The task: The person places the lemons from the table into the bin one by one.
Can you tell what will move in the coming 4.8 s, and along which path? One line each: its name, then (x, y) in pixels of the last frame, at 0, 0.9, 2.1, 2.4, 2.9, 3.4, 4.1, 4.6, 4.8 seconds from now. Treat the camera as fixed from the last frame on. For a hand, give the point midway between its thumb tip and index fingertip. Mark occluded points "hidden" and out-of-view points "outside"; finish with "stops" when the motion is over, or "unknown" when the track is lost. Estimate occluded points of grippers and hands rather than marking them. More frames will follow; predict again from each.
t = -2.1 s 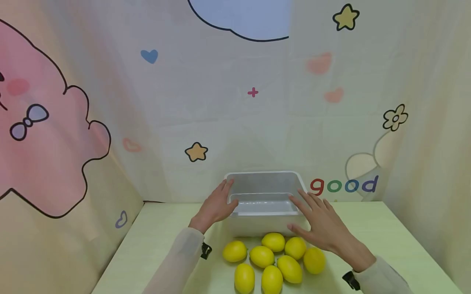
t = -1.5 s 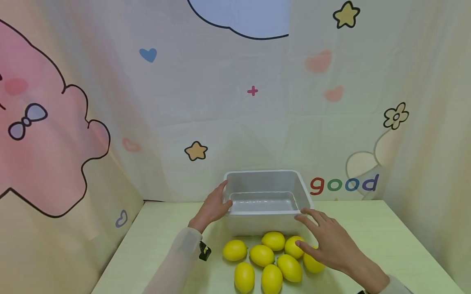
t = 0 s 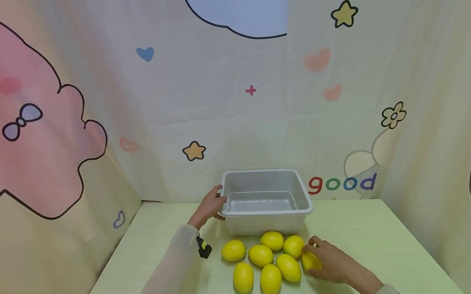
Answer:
yellow lemon: (312, 261) (313, 267) (304, 231) (298, 215) (288, 201) (281, 191) (275, 183) (272, 180) (270, 180)
right hand: (302, 256) (302, 264) (293, 229) (288, 214) (279, 200) (274, 191) (270, 185) (267, 183) (267, 183)

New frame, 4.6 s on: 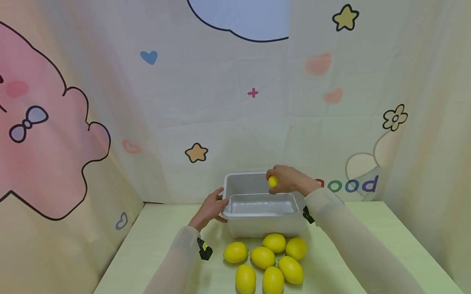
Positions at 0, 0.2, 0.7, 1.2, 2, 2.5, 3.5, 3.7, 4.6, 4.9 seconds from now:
yellow lemon: (274, 181) (272, 182) (268, 184) (265, 185) (269, 212) stops
right hand: (269, 185) (269, 185) (265, 187) (263, 189) (264, 188) (265, 190) (267, 209) (270, 216) (281, 251) (284, 261)

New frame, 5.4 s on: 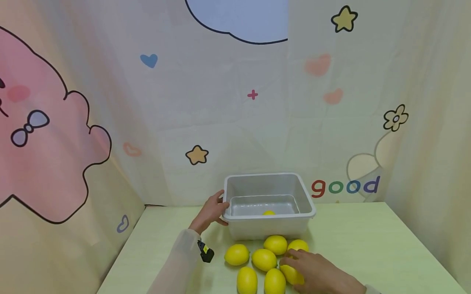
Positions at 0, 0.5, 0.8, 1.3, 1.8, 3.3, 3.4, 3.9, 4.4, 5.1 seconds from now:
yellow lemon: (292, 273) (292, 274) (291, 276) (294, 280) (294, 279) (299, 254) (300, 252) (302, 243) (301, 228) (295, 210)
right hand: (284, 269) (282, 269) (281, 272) (281, 277) (281, 277) (289, 249) (290, 247) (292, 238) (292, 225) (286, 208)

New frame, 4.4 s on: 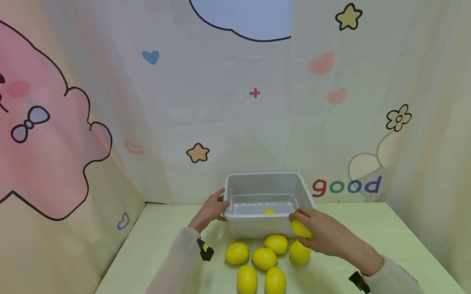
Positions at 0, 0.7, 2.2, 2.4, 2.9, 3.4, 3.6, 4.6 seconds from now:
yellow lemon: (302, 228) (296, 210) (280, 179) (278, 178) (275, 179) (273, 182) (274, 184) (282, 207)
right hand: (292, 225) (287, 207) (275, 180) (274, 180) (272, 180) (271, 184) (272, 185) (273, 188)

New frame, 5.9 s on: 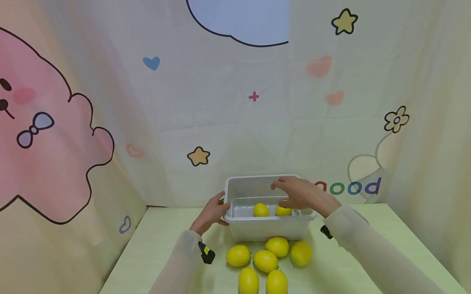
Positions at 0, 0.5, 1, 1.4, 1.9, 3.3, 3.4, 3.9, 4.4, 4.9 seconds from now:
yellow lemon: (301, 253) (301, 253) (301, 253) (301, 253) (301, 253) (300, 262) stops
right hand: (275, 195) (280, 202) (281, 212) (285, 235) (292, 248) (292, 258) (292, 259) (293, 261) (294, 261) (291, 258)

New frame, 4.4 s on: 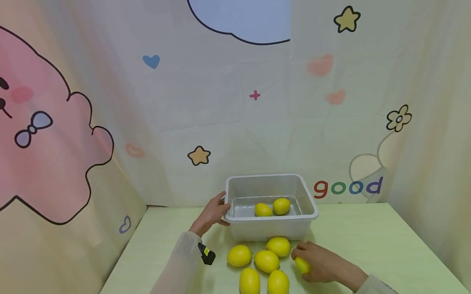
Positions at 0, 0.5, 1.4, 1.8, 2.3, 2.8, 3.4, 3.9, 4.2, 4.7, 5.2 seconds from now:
yellow lemon: (303, 265) (301, 262) (301, 243) (300, 228) (297, 208) (290, 192) (284, 177) (282, 172) (280, 172) (277, 176) (279, 188)
right hand: (295, 261) (292, 258) (291, 242) (290, 227) (286, 208) (281, 192) (277, 179) (275, 175) (274, 175) (274, 180) (277, 191)

